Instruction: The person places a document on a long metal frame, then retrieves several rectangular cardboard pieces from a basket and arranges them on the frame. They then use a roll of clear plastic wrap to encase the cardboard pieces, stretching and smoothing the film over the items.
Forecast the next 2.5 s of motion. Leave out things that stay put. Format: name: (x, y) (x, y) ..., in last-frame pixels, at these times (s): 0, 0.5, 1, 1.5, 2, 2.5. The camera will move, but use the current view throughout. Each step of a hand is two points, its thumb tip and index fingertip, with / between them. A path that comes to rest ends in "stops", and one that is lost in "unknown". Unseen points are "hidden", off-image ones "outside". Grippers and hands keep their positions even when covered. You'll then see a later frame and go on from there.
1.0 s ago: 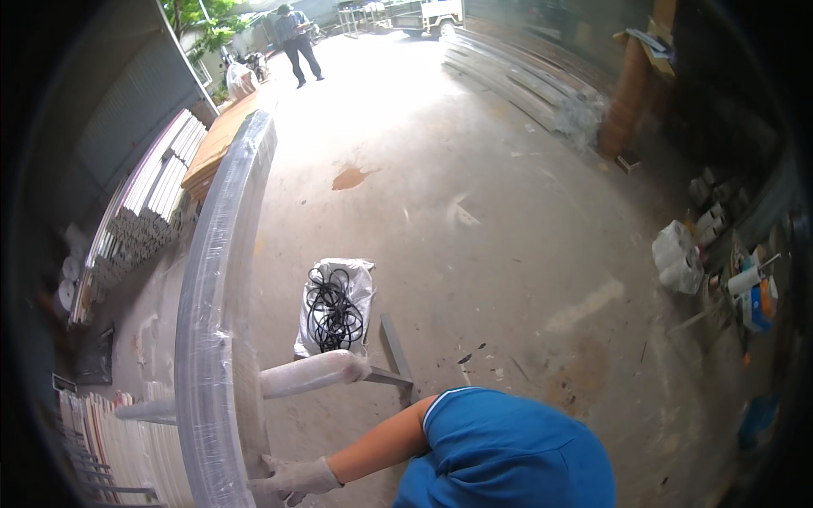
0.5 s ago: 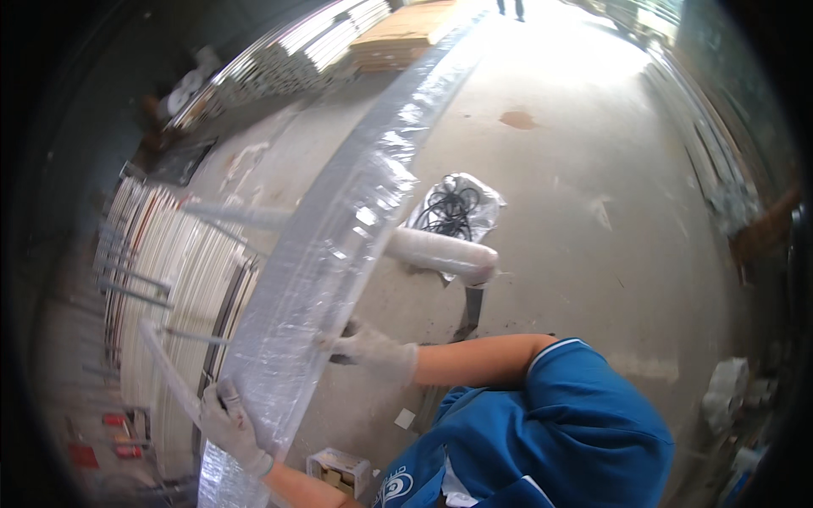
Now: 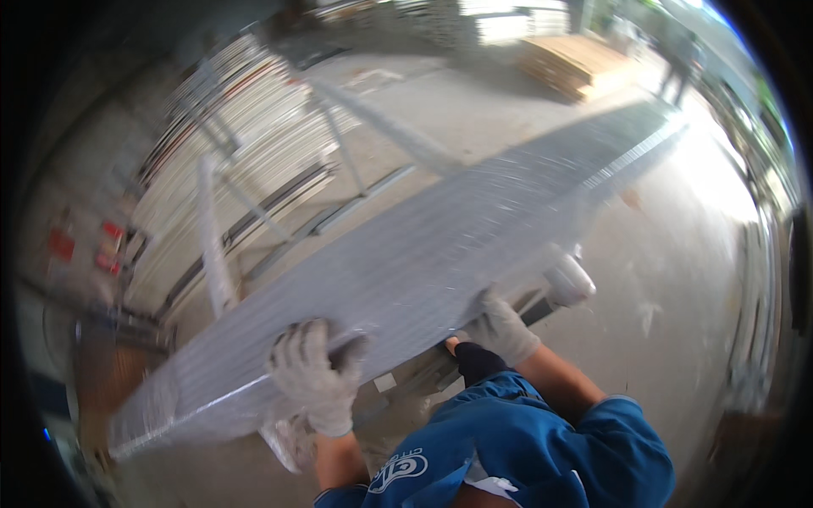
long plastic-wrapped gray bundle: (400, 290) (365, 313) (323, 332) (318, 328) (310, 332) (309, 330)
left hand: (370, 337)/(321, 325) (402, 363)/(351, 355) (405, 357)/(356, 346) (405, 358)/(352, 346) (403, 355)/(348, 343) (404, 351)/(349, 340)
right hand: (482, 290)/(457, 283) (487, 300)/(464, 293) (492, 298)/(488, 281) (441, 278)/(443, 260) (443, 270)/(441, 255) (442, 267)/(442, 253)

